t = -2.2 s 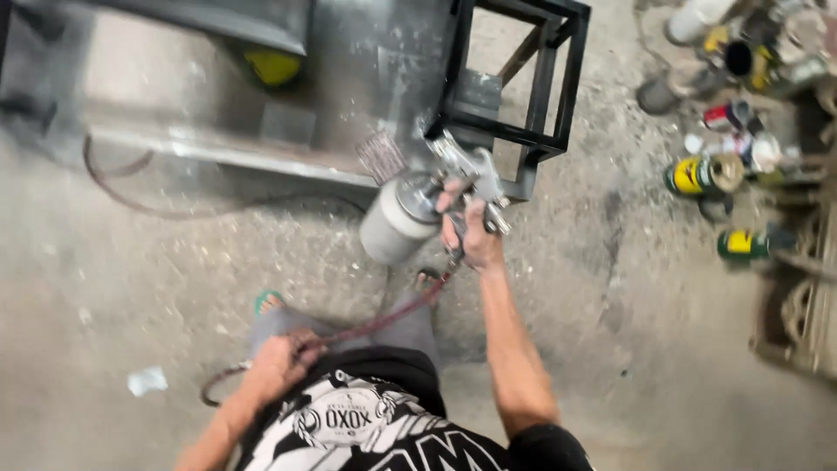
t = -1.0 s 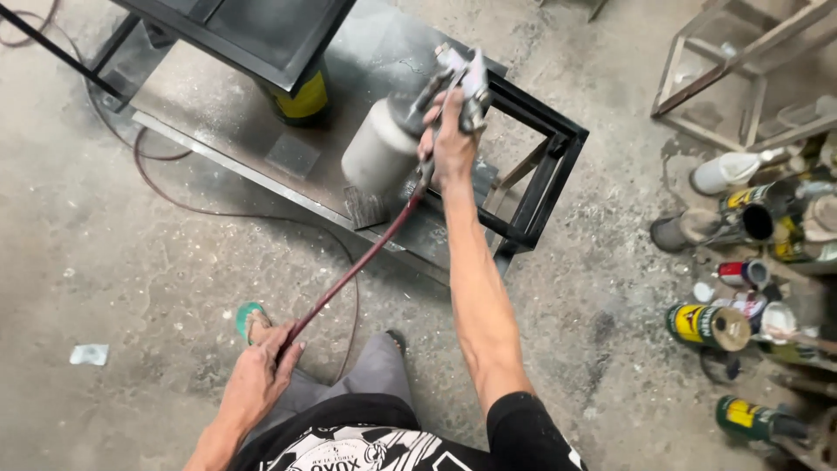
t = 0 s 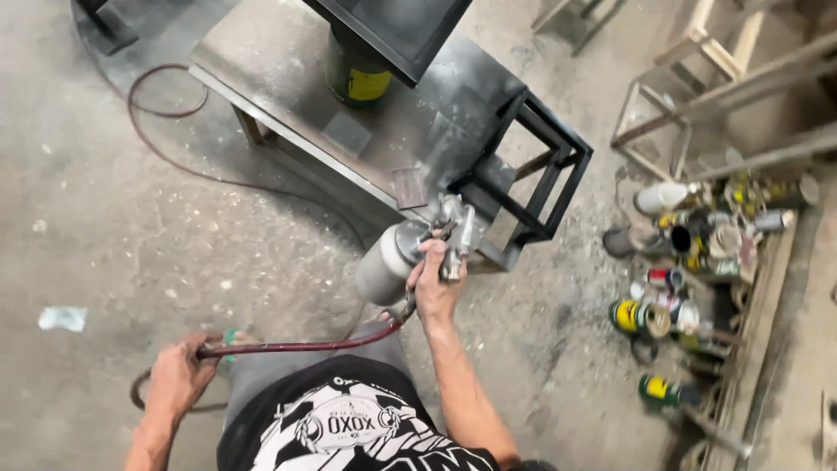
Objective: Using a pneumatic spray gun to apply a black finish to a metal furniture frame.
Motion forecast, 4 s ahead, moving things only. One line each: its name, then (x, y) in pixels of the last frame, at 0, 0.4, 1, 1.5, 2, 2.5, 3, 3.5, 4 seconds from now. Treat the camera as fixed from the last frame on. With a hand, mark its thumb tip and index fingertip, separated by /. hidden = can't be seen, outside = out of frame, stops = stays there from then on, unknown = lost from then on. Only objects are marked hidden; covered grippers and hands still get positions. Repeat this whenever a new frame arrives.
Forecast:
silver spray gun with paint cup: (418, 246) (283, 188) (51, 2) outside outside outside outside (219, 89) outside
red air hose: (314, 347) (179, 311) outside outside outside outside outside (61, 126) outside
left hand: (213, 359)/(219, 340) (95, 356)/(103, 350) outside outside outside outside outside outside/(14, 125) outside
right hand: (440, 243)/(420, 253) (286, 171)/(303, 178) outside/(84, 5) outside outside outside outside (223, 79)/(252, 102) outside

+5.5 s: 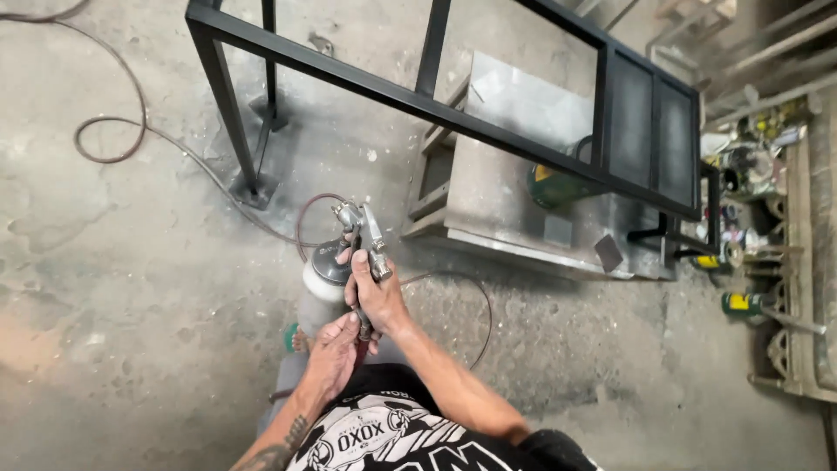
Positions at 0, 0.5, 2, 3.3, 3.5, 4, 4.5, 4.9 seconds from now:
silver spray gun with paint cup: (343, 262) (374, 252) (368, 119) (614, 138) (618, 157) (562, 212) (585, 180) (586, 174)
red air hose: (358, 356) (396, 342) (367, 308) (467, 284) (477, 303) (420, 351) (442, 311) (447, 309)
left hand: (356, 316)/(371, 328) (397, 326)/(403, 348) (274, 349)/(275, 361) (357, 331)/(334, 345) (350, 338)/(333, 348) (300, 339)/(302, 340) (322, 342)/(328, 339) (331, 339)/(337, 336)
right hand: (359, 252)/(338, 264) (379, 249)/(369, 250) (400, 52)/(376, 89) (679, 64)/(650, 96) (690, 97)/(649, 131) (619, 179)/(596, 189) (622, 137)/(598, 169) (625, 128)/(608, 154)

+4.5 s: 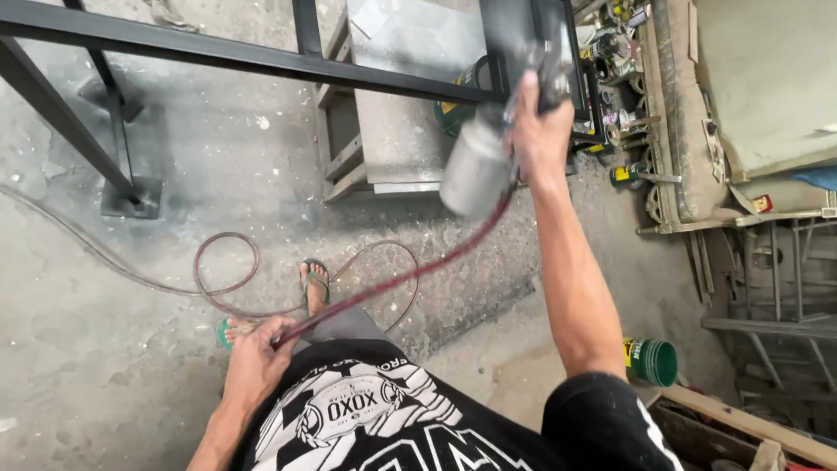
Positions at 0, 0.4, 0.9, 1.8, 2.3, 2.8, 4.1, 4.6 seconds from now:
silver spray gun with paint cup: (504, 120) (503, 113) (498, 176) (535, 110) (549, 53) (544, 75) (333, 132) (498, 208)
red air hose: (405, 276) (409, 273) (351, 325) (516, 238) (507, 211) (519, 222) (404, 294) (472, 345)
left hand: (295, 339)/(300, 334) (303, 333)/(308, 328) (288, 340)/(297, 321) (404, 269)/(395, 288) (393, 267)/(390, 282) (398, 265)/(394, 284) (283, 314)/(280, 336) (357, 354)/(351, 371)
right hand: (529, 73)/(512, 107) (530, 63)/(517, 89) (562, 150)/(521, 143) (565, 90)/(531, 107) (595, 14)/(553, 35) (601, 27)/(530, 47) (365, 12)/(313, 77) (541, 146)/(499, 171)

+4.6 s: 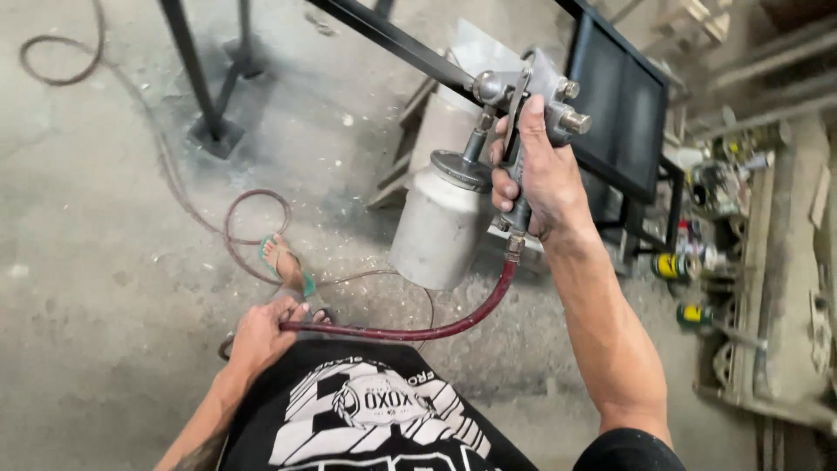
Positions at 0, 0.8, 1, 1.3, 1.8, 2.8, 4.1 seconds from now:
silver spray gun with paint cup: (481, 164) (678, 303) (679, 306) (617, 278) (360, 145) (574, 278) (366, 227)
red air hose: (412, 335) (515, 364) (523, 359) (480, 376) (329, 330) (432, 332) (326, 329)
left hand: (307, 310)/(293, 326) (391, 353)/(384, 355) (403, 351)/(402, 345) (356, 350)/(361, 347) (228, 370)/(225, 370) (306, 313)/(327, 300) (298, 289)/(289, 302)
right hand: (541, 94)/(497, 128) (753, 281)/(712, 291) (764, 289)/(726, 300) (691, 254)/(649, 260) (378, 111)/(365, 127) (603, 283)/(577, 288) (382, 209)/(372, 219)

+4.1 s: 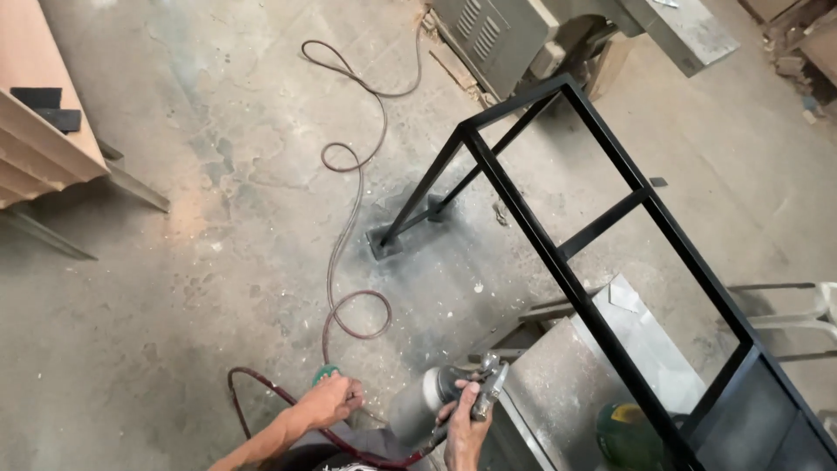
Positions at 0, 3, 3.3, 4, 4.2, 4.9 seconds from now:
silver spray gun with paint cup: (451, 390) (440, 365) (425, 348) (428, 275) (433, 279) (451, 282)
red air hose: (360, 454) (316, 453) (396, 448) (400, 329) (404, 313) (409, 306)
right hand: (475, 385)/(460, 386) (447, 353)/(462, 348) (431, 338)/(426, 350) (443, 294)/(427, 283) (450, 298)/(444, 272) (466, 300)/(464, 275)

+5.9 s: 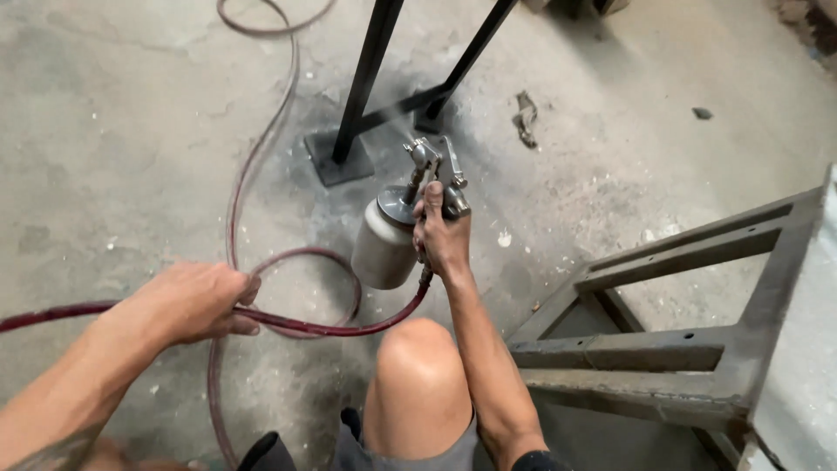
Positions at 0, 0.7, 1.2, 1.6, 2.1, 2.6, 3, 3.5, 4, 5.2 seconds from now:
silver spray gun with paint cup: (409, 207) (396, 244) (429, 195) (451, 173) (442, 182) (456, 153) (507, 91) outside outside outside
red air hose: (340, 331) (345, 352) (362, 299) (369, 272) (369, 282) (379, 268) (408, 236) (470, 169) (471, 181) (491, 149)
left hand: (251, 333)/(227, 304) (270, 345)/(253, 331) (281, 322)/(273, 306) (276, 305)/(264, 292) (275, 311)/(264, 304) (283, 300)/(273, 291) (307, 277)/(306, 266) (339, 259)/(358, 216) (326, 253)/(340, 224) (299, 237)/(301, 229)
right hand: (433, 181)/(419, 199) (406, 208)/(391, 240) (446, 168)/(432, 190) (469, 148)/(463, 158) (453, 147)/(451, 166) (467, 124)/(462, 143) (512, 55)/(516, 80) outside outside outside

